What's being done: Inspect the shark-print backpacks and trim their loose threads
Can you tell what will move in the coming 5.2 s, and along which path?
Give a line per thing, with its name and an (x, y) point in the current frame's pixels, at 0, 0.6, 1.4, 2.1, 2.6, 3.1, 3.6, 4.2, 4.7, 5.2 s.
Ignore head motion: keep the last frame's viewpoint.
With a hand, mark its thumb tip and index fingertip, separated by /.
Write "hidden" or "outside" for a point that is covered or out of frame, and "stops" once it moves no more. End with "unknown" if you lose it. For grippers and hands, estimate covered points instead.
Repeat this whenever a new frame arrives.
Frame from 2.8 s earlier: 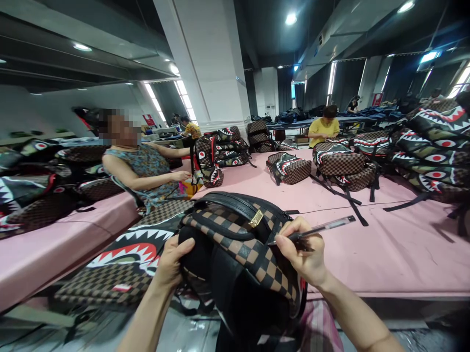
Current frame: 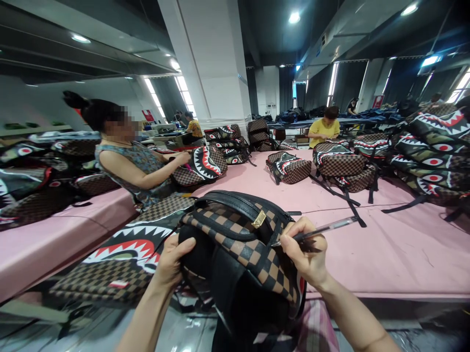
checkered and camo shark-print backpack: (242, 264) (249, 267) (258, 272) hidden hidden (211, 226) (261, 278) (263, 278) (262, 272) outside
clear pen with black grip: (316, 232) (326, 216) (307, 191) (296, 178) (237, 208) hidden hidden hidden hidden hidden
small dark thread snips: (308, 246) (329, 228) (318, 198) (298, 181) (239, 203) (285, 187) (339, 251) (326, 251) (319, 283) (359, 263)
left hand: (196, 240)/(196, 242) (204, 248)/(200, 253) (243, 294)/(246, 265) unknown
right hand: (282, 239)/(287, 242) (303, 220)/(308, 230) (313, 185)/(320, 192) (291, 166)/(291, 174) (240, 196)/(238, 196) (274, 186)/(276, 191) (319, 243)/(329, 252) (310, 243)/(315, 256) (305, 280)/(317, 291) (330, 255)/(326, 262)

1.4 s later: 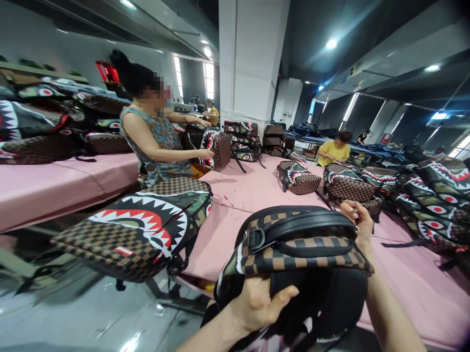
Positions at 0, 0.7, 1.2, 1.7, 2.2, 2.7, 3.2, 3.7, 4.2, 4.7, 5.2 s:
checkered and camo shark-print backpack: (297, 274) hidden hidden (244, 217) (306, 280) (301, 280) (299, 274) outside (277, 304) (275, 301) (281, 304)
clear pen with black grip: (332, 208) (320, 192) (245, 205) hidden hidden hidden hidden hidden (243, 208) stops
small dark thread snips: (357, 217) (327, 195) (252, 201) (307, 198) (380, 272) (362, 269) (352, 298) (426, 286) (305, 296) (302, 296) (309, 311)
right hand: (356, 204)/(357, 211) (324, 180)/(321, 187) (254, 194)/(252, 194) (296, 193)/(296, 199) (362, 259)/(366, 271) (351, 258)/(347, 271) (344, 292)/(345, 306) (399, 272)/(383, 279) (294, 290)/(300, 301) (294, 289)/(299, 300) (297, 311)/(307, 322)

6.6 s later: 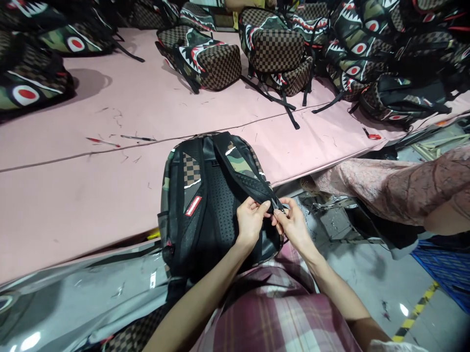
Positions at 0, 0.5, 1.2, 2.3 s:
small dark thread snips: (279, 206) (279, 207) (280, 208) (293, 203)
left hand: (271, 202)/(267, 200) (271, 203)/(267, 200) (271, 203)/(267, 200) (263, 209)/(259, 209)

